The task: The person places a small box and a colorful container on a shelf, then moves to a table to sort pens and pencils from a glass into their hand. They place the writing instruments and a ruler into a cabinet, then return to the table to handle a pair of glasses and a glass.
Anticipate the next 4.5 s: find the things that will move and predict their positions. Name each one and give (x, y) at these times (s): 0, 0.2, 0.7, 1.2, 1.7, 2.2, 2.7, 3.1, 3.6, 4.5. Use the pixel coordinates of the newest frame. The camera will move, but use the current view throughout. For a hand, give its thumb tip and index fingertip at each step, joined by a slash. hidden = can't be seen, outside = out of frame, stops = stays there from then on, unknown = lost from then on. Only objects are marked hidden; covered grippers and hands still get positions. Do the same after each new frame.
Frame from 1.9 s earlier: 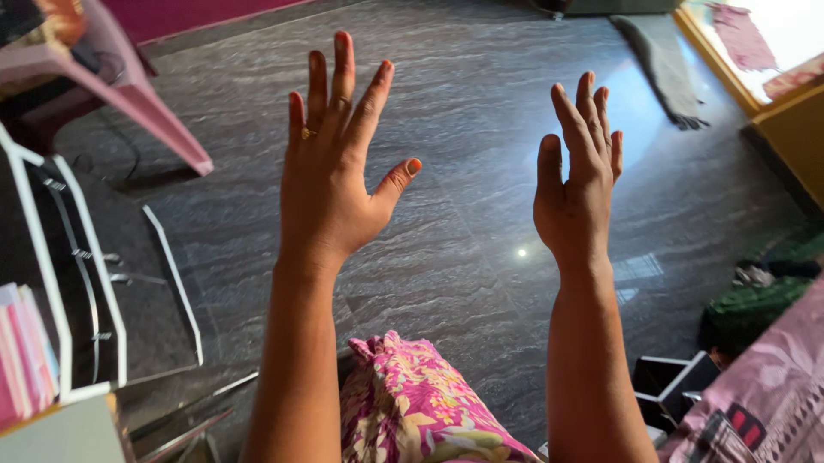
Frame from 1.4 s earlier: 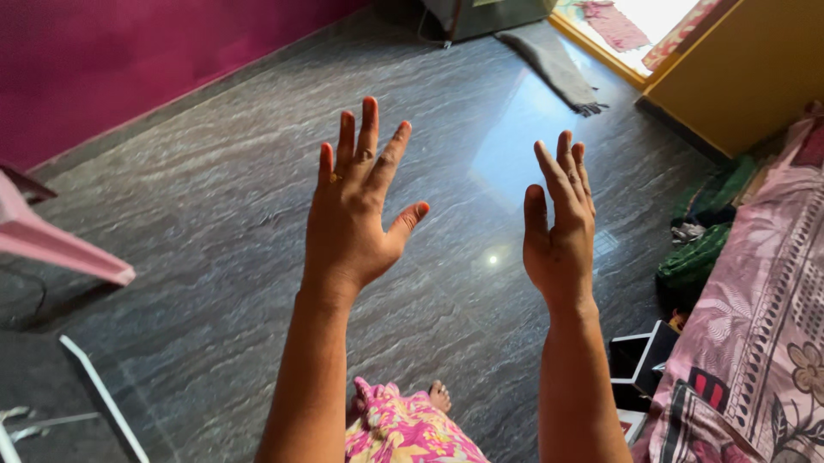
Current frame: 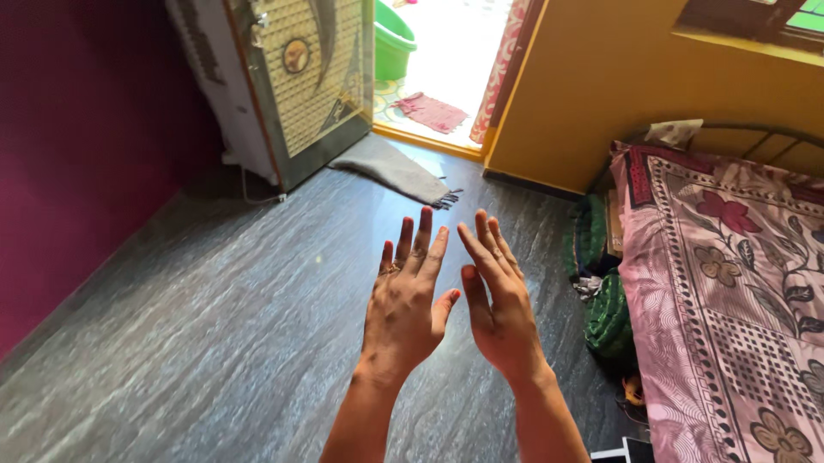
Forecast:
left hand: (456, 293)/(444, 224) (461, 242)/(451, 183) (471, 122)/(461, 77) (454, 54)/(445, 17) outside outside outside outside outside outside
right hand: (471, 266)/(466, 225) (483, 210)/(480, 173) (500, 97)/(499, 68) (472, 33)/(477, 5) (454, 6)/outside outside outside outside outside outside

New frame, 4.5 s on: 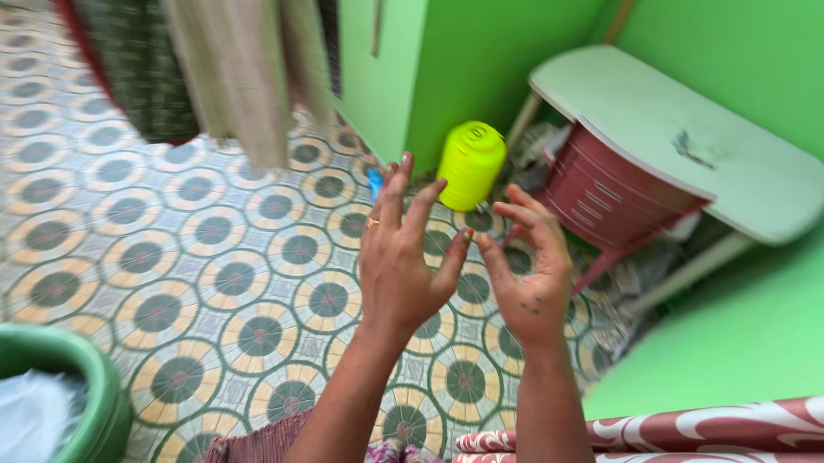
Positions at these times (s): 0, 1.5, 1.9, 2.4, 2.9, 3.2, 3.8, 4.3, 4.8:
dark-framed eyeglasses: (697, 159) (697, 159) (697, 159) (697, 159) (689, 164) (656, 164) (621, 161) (630, 159) (645, 149)
clear ribbed drinking glass: (684, 141) (684, 141) (684, 141) (684, 141) (684, 141) (684, 141) (684, 141) (686, 152) (656, 143)
left hand: (464, 234)/(437, 183) (710, 116)/(710, 105) (709, 118)/(710, 113) (711, 129)/(708, 126) (682, 156)/(675, 154) (666, 160)/(649, 161) (624, 159)/(627, 160) (639, 160)/(637, 157) (649, 134)/(640, 145)
right hand: (481, 241)/(499, 208) (736, 115)/(739, 111) (744, 115)/(748, 111) (718, 161)/(721, 155) (691, 180)/(691, 171) (666, 174)/(666, 171) (687, 138)/(696, 129) (681, 149)/(687, 150) (675, 139)/(673, 141)

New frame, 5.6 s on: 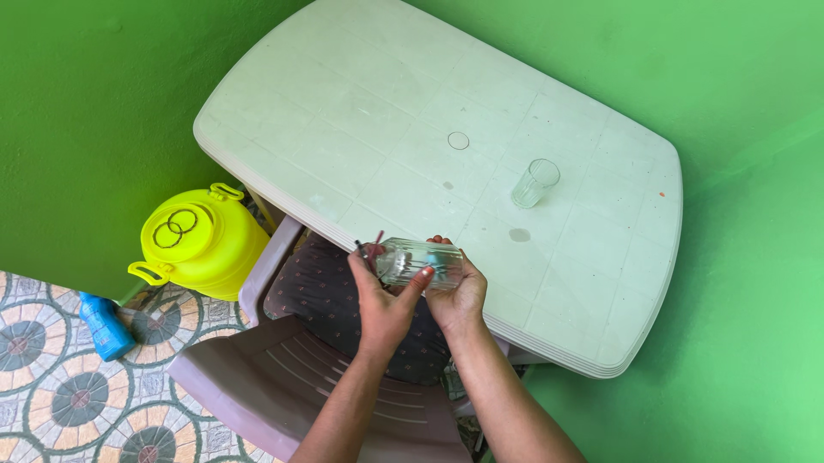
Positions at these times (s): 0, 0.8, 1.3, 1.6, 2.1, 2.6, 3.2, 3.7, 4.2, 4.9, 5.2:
dark-framed eyeglasses: (371, 255) (378, 318) (376, 326) (380, 325) (381, 325) (380, 328) stops
clear ribbed drinking glass: (418, 264) (388, 280) (388, 290) (395, 290) (396, 291) (396, 294) (381, 297) (385, 296) stops
small dark green clip: (435, 261) (437, 275) (430, 286) (434, 276) (435, 274) (438, 267) (430, 276) (458, 264) (447, 264) (433, 263) (425, 262)
small light blue clip: hidden (436, 283) (428, 295) (430, 285) (412, 296) (404, 300) (371, 305) (375, 302) (379, 302) (386, 298) (378, 299)
small whitish clip: hidden (457, 277) hidden hidden hidden hidden (451, 295) (438, 289) (434, 290) (406, 299) hidden
small whitish clip: hidden (453, 289) hidden hidden hidden (450, 303) (454, 304) (443, 306) (427, 309) (406, 310) hidden
left hand: (427, 270)/(380, 247) (360, 281)/(369, 273) (355, 289)/(376, 286) (360, 288)/(381, 287) (361, 288)/(380, 286) (356, 287)/(385, 286) (340, 279)/(380, 280) (346, 280)/(383, 281) (352, 281)/(389, 283) (357, 281)/(393, 286) (349, 282)/(385, 283)
right hand: (460, 252)/(446, 241) (481, 256)/(451, 234) (436, 301)/(438, 248) (431, 295)/(442, 252) (428, 281)/(435, 259) (452, 266)/(444, 260) (447, 278)/(434, 267) (474, 257)/(452, 266) (472, 258)/(445, 268) (462, 258)/(429, 263) (453, 257)/(421, 260)

